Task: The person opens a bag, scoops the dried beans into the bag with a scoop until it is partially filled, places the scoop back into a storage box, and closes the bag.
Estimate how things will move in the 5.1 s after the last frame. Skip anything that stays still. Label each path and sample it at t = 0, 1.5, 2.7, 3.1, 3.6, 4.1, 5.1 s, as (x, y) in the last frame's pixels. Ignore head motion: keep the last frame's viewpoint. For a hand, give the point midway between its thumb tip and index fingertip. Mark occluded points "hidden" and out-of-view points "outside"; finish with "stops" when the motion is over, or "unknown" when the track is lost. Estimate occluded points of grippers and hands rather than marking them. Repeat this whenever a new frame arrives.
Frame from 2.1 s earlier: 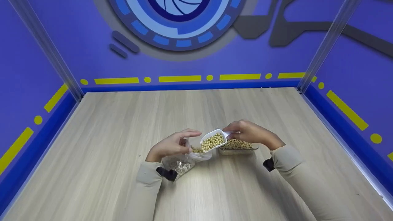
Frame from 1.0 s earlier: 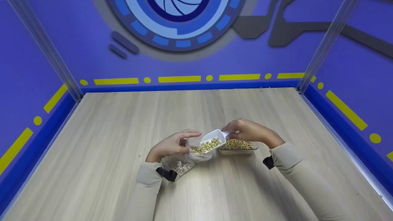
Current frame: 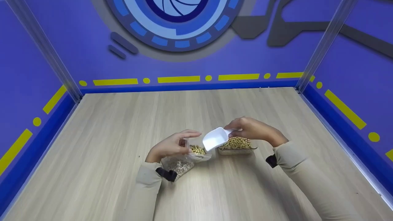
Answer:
white plastic scoop: (217, 138) (246, 132) (248, 129) (246, 131) (244, 131) (243, 132) (238, 133)
right hand: (229, 136) (258, 132) (257, 129) (256, 130) (254, 131) (253, 132) (248, 132)

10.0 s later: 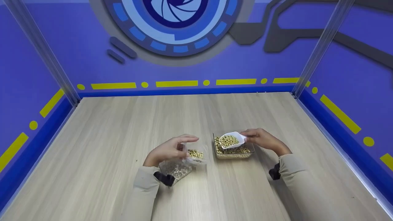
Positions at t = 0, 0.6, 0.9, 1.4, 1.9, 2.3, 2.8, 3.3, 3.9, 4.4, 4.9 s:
white plastic scoop: (233, 140) (234, 134) (235, 133) (231, 133) (218, 141) (213, 144) stops
right hand: (242, 140) (244, 137) (245, 136) (242, 134) (230, 139) (224, 143) stops

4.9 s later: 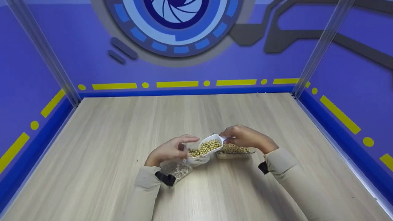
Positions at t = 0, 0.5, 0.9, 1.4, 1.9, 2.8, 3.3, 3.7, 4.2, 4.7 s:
white plastic scoop: (212, 144) (212, 144) (213, 143) (213, 138) (215, 134) (222, 130) (238, 131) (245, 136) (246, 138) (245, 141)
right hand: (224, 143) (224, 142) (224, 139) (224, 133) (225, 130) (233, 127) (249, 128) (254, 133) (255, 136) (252, 138)

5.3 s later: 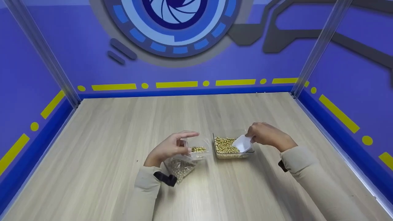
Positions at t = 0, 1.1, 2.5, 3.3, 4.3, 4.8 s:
white plastic scoop: (243, 143) (234, 145) stops
right hand: (251, 141) (244, 146) (241, 142) stops

